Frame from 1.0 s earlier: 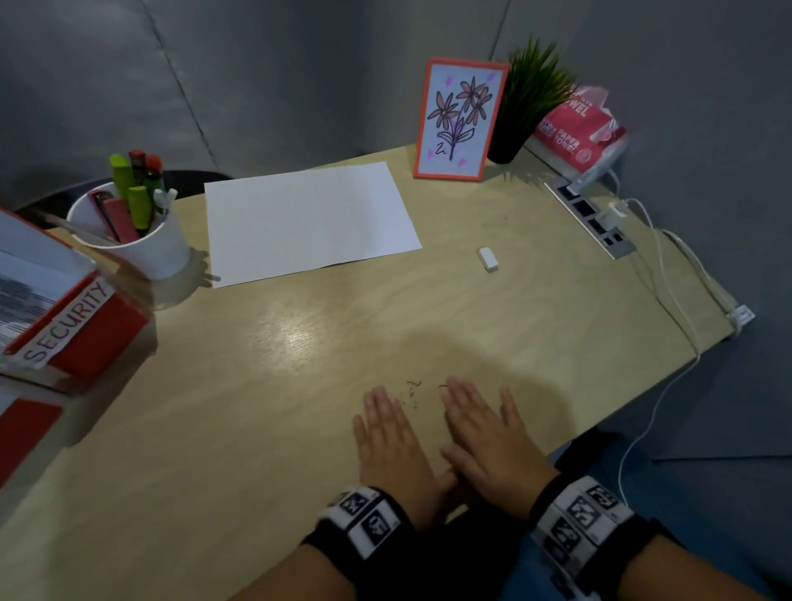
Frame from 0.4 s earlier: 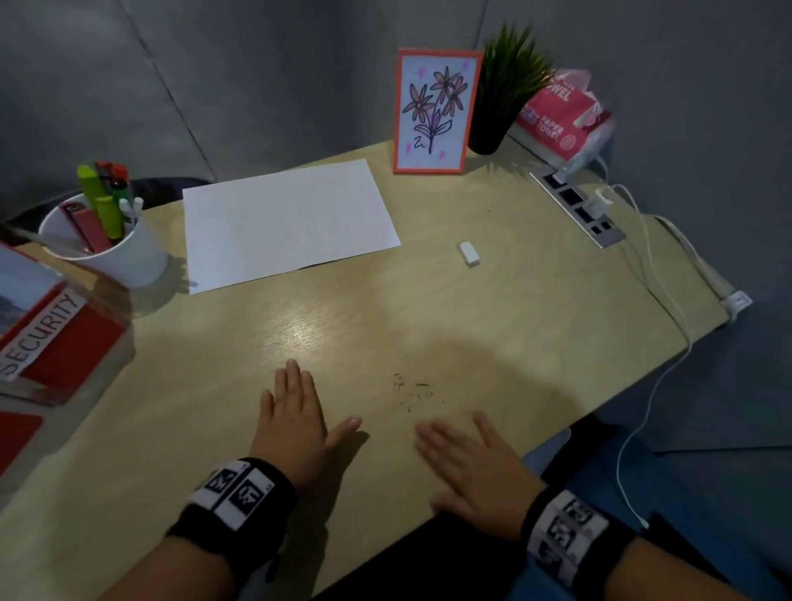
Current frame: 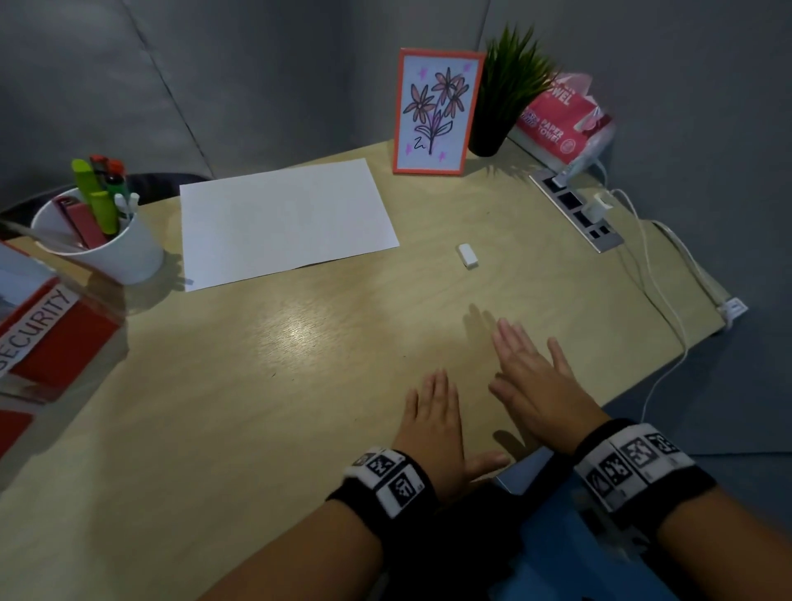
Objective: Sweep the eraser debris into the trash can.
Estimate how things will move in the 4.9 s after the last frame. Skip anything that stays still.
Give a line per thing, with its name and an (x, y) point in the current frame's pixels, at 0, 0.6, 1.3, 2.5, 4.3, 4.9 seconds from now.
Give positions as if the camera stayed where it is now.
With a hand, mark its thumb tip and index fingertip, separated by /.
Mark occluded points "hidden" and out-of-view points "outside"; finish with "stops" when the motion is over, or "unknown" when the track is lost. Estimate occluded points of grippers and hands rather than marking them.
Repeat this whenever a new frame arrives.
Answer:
left hand: (510, 451)/(448, 380) (529, 437)/(460, 366) (515, 433)/(471, 364) (351, 415)/(325, 360) unknown
right hand: (497, 384)/(495, 329) (557, 414)/(548, 365) (542, 427)/(535, 374) (440, 468)/(440, 411) unknown

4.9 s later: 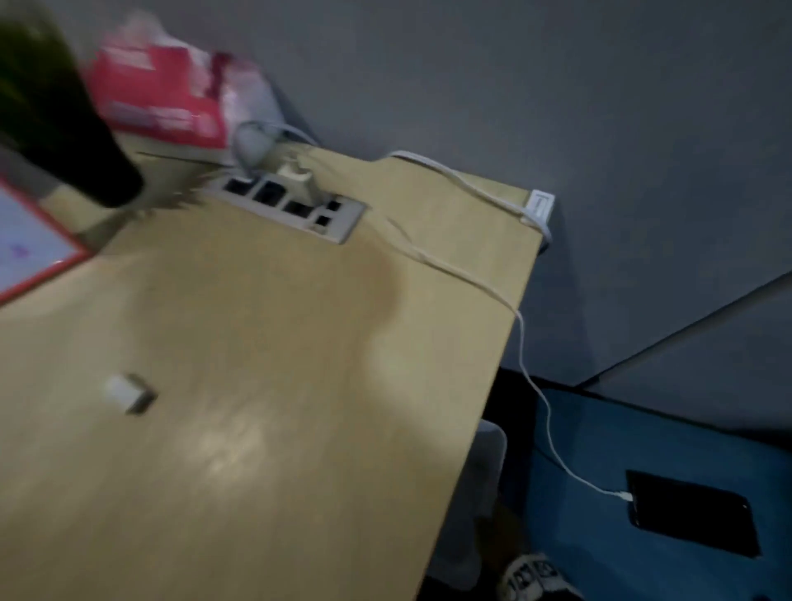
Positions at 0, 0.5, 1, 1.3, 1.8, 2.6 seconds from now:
dark eraser debris: (281, 568) (281, 568) (309, 599) hidden hidden hidden

